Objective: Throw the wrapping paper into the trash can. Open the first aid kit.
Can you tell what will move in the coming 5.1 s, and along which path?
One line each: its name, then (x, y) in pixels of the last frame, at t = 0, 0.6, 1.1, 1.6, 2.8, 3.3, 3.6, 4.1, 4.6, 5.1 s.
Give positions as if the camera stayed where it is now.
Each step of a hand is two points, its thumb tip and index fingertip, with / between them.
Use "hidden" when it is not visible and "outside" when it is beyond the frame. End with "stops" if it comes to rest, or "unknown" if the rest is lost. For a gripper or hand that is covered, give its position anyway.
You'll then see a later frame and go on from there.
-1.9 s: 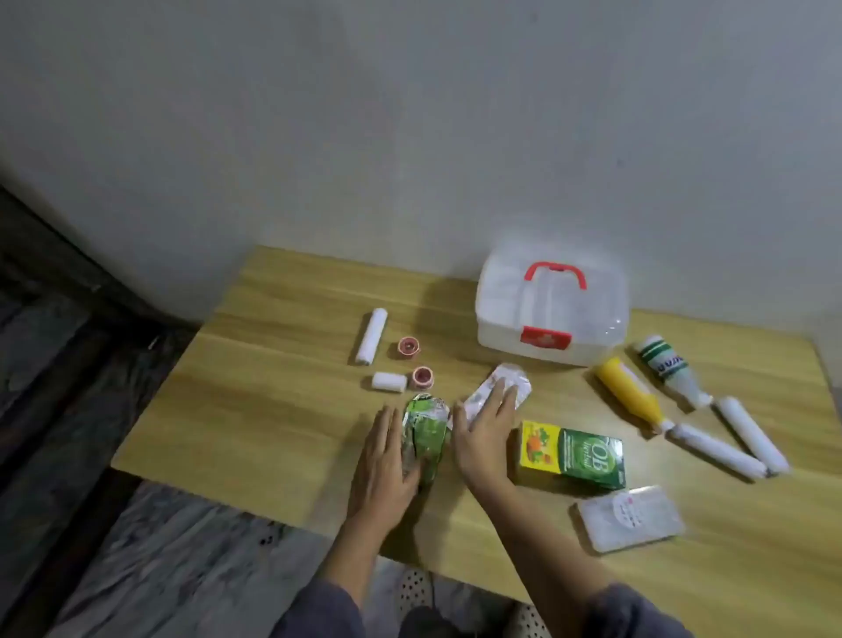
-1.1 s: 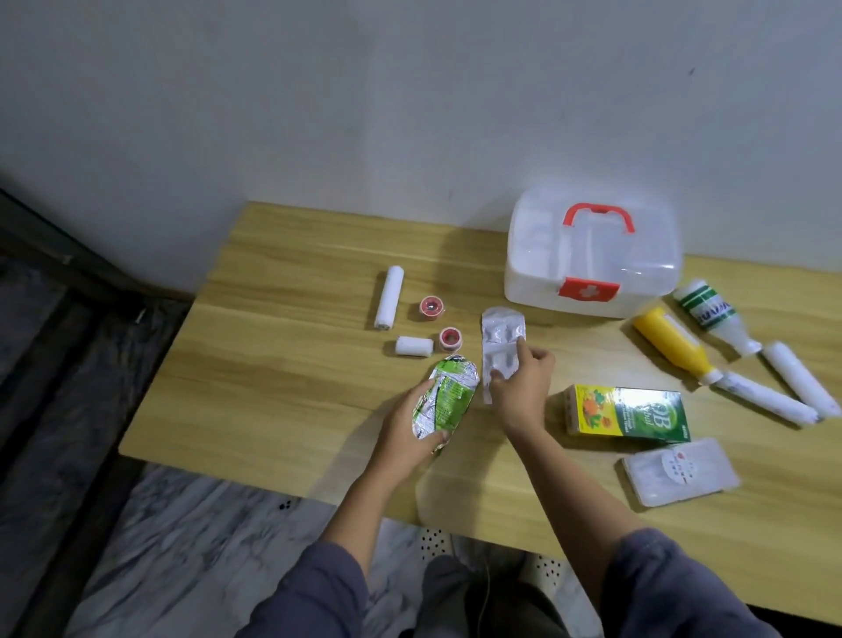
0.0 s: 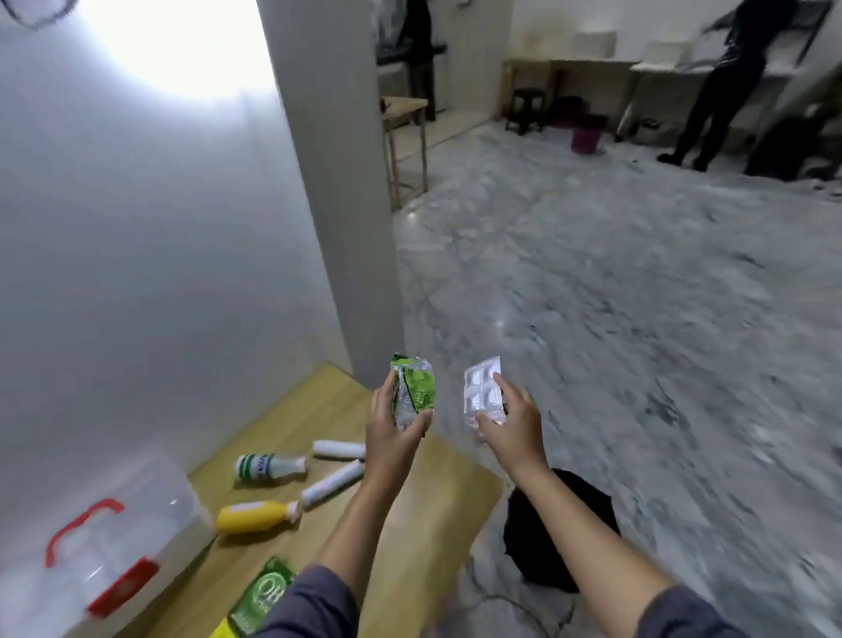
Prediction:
green foil wrapper: (413, 389) (575, 453) (580, 458) (587, 465) hidden hidden hidden hidden hidden hidden
silver blister wrapper: (483, 392) (603, 528) (559, 549) (559, 549) hidden hidden hidden hidden hidden hidden
clear first aid kit with red handle: (95, 559) (95, 559) (95, 559) (95, 559) (95, 559) (86, 557) (85, 558) (79, 570) (103, 555) (104, 555)
left hand: (422, 414)/(391, 370) (572, 473)/(561, 442) (580, 482)/(563, 464) (525, 370)/(502, 343) (84, 622)/(43, 568) (89, 617)/(7, 581) (86, 608)/outside (92, 623)/(24, 615) (98, 618)/(21, 618) outside/(20, 617)
right hand: (477, 416)/(486, 378) (617, 501)/(630, 483) (598, 509)/(617, 499) (565, 389)/(588, 362) (153, 591)/(121, 527) (145, 587)/(111, 573) (124, 576)/(103, 567) (34, 500)/(13, 489) (81, 442)/(89, 437) (91, 404)/(77, 427)

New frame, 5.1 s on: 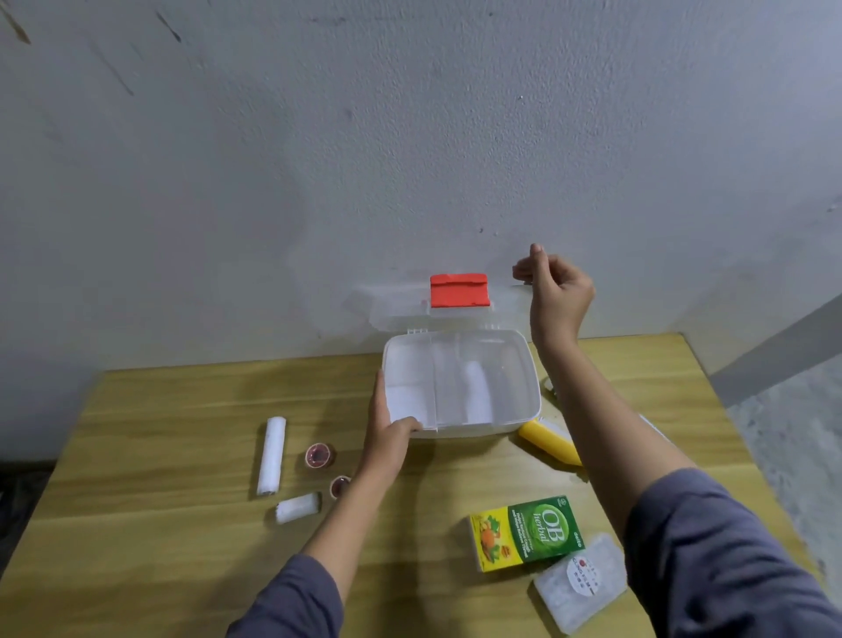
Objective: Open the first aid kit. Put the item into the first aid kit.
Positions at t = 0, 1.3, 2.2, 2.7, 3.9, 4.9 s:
clear first aid kit with red handle: (460, 381) (457, 417) stops
green and yellow medicine box: (526, 533) (526, 533) (510, 535) (539, 466) (476, 420) (472, 442)
left hand: (416, 427)/(384, 370) (413, 460)/(374, 404) (424, 460)/(373, 403) stops
right hand: (536, 250)/(518, 266) (530, 269)/(523, 272) (503, 567)/(504, 492) (515, 493)/(539, 430) (477, 434)/(482, 384) (564, 561)/(597, 513)

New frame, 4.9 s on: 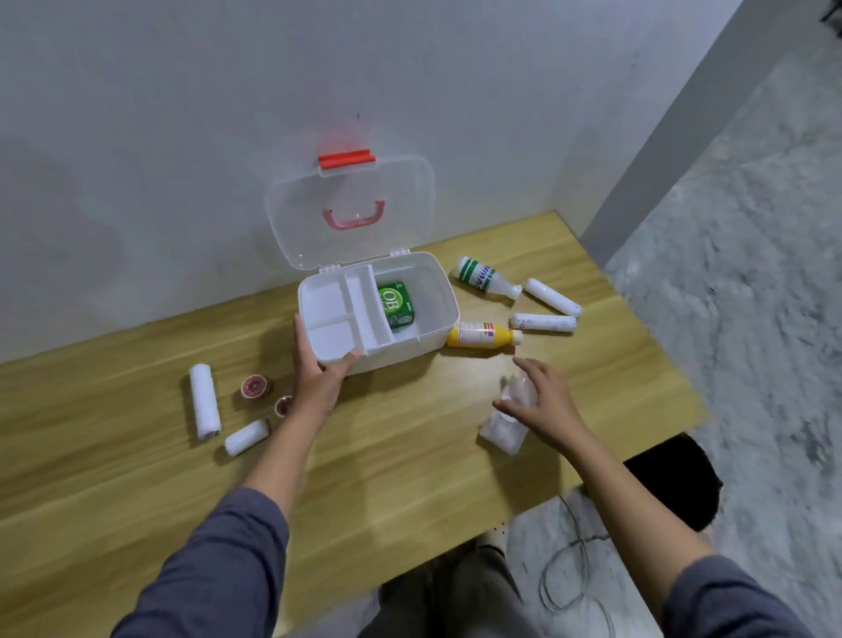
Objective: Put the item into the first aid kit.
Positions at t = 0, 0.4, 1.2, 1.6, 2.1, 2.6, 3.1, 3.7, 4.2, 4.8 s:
flat clear plastic case: (509, 414) (484, 401) (446, 289) (395, 292) (398, 299) stops
yellow bottle: (482, 337) (482, 337) (482, 337) (482, 337) (482, 337) (482, 337) (482, 337) (477, 336) (491, 294) (407, 320)
right hand: (494, 398)/(512, 357) (464, 407)/(491, 360) (433, 309)/(448, 261) (397, 316)/(380, 277) (407, 313)/(401, 277) (395, 302)/(414, 271) (388, 296)/(399, 277) (478, 356)/(476, 326) (478, 314)/(489, 291) (411, 326)/(409, 313)

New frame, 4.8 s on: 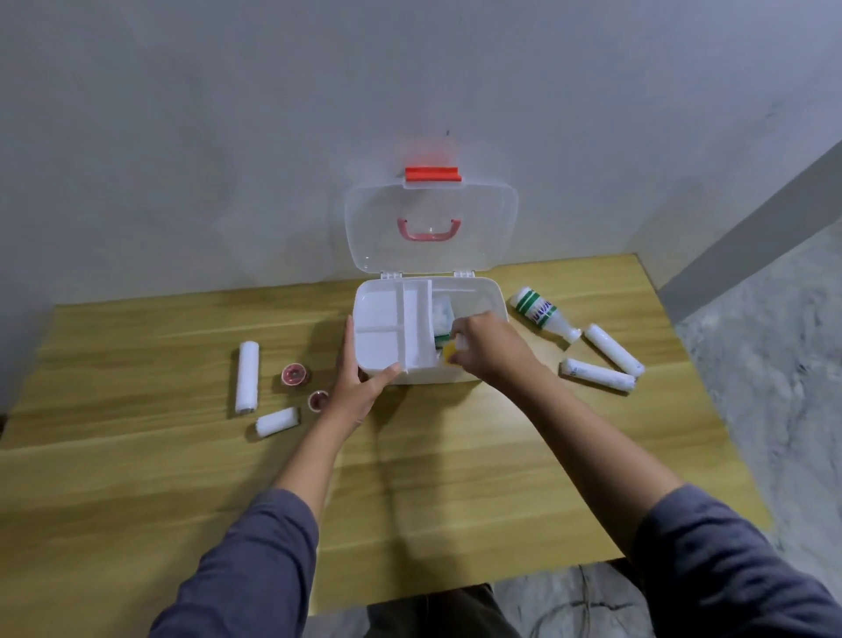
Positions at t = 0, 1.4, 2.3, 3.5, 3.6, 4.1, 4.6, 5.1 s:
white bottle with green label: (545, 314) (527, 329) (485, 347) stops
long white bandage roll: (597, 375) (597, 375) (597, 375) (504, 300) (507, 308) (467, 313) stops
long white bandage roll: (614, 350) (614, 350) (614, 350) (510, 281) (513, 287) (501, 309) stops
left hand: (401, 365)/(353, 315) (401, 366)/(354, 316) (406, 371)/(359, 323) (411, 372)/(359, 324) (411, 372)/(358, 324) (408, 371)/(356, 326) (340, 395)/(305, 356) (310, 381)/(314, 350)
right hand: (455, 352)/(456, 338) (518, 343)/(535, 314) (560, 378)/(591, 341) (480, 307)/(501, 284) (484, 313)/(503, 287) (497, 311)/(506, 288) stops

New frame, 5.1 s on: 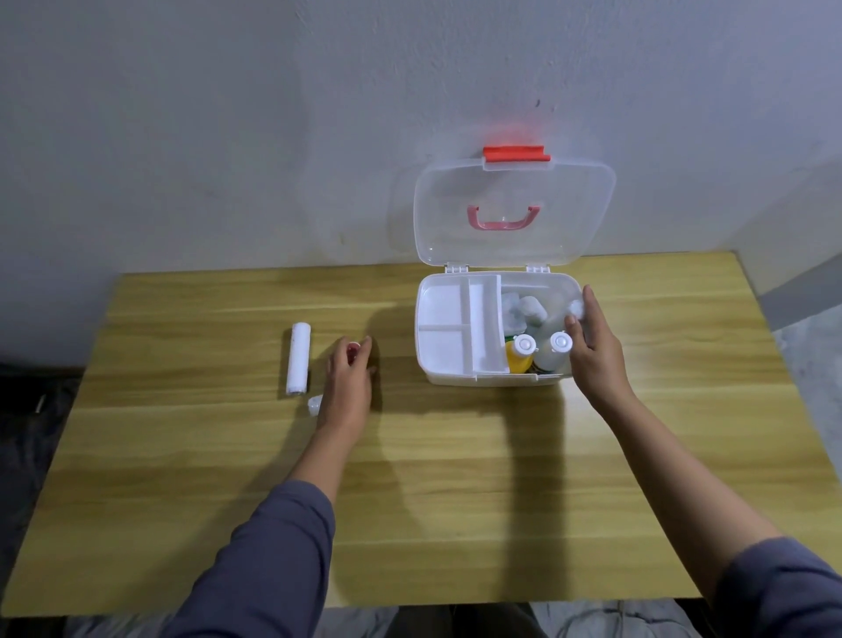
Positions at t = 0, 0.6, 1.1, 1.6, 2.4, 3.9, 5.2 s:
long white bandage roll: (299, 358) (299, 358) (299, 358) (299, 358) (299, 358) (299, 358) (443, 306)
small red tape roll: (354, 351) (448, 275) (444, 287) (444, 290) (436, 294) stops
left hand: (360, 368)/(365, 337) (462, 307)/(460, 264) (474, 308)/(453, 264) (471, 310)/(448, 261) (460, 322)/(454, 309) (351, 387)/(310, 355) (461, 341)/(429, 292)

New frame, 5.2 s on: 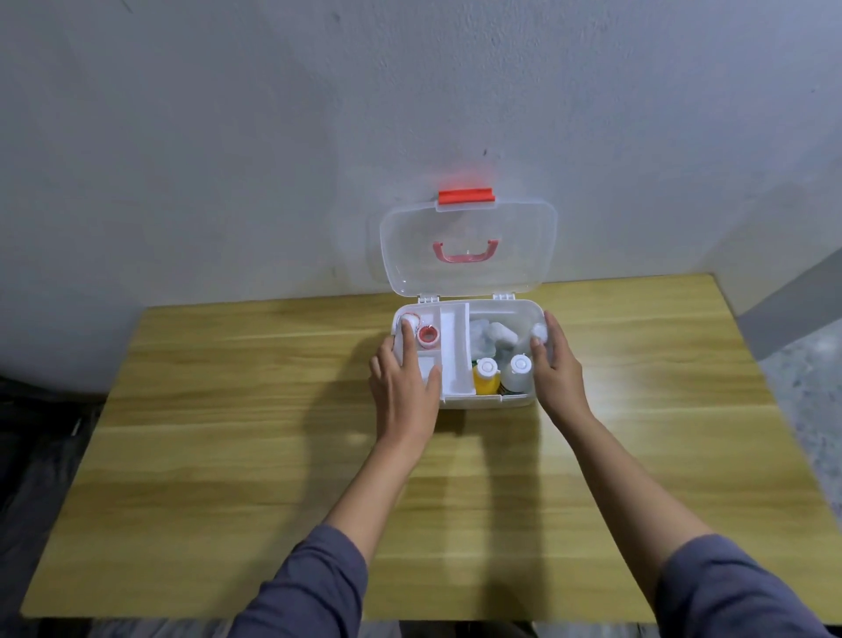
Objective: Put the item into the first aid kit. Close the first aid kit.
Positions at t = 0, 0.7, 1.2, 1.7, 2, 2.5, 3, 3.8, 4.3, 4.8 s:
clear first aid kit with red handle: (470, 353) (470, 353) (470, 353) (471, 352) (471, 352) (473, 345) (472, 345) (471, 344) (470, 342) (474, 304)
long white bandage roll: (409, 332) (457, 335) (450, 352) stops
left hand: (432, 364)/(402, 319) (461, 366)/(450, 336) (426, 375)/(383, 338) (435, 393)/(391, 342) (429, 397)/(399, 347) (429, 394)/(397, 340) (432, 387)/(398, 339) (431, 385)/(393, 337) (450, 359)/(402, 301) (453, 320)/(424, 267)
right hand: (534, 337)/(544, 310) (536, 336)/(545, 311) (560, 283)/(572, 255) (540, 228)/(538, 217) (540, 327)/(552, 294) (524, 387)/(539, 352) (493, 359)/(510, 336) (487, 389)/(513, 340) (499, 369)/(547, 313) (504, 322)/(548, 274)

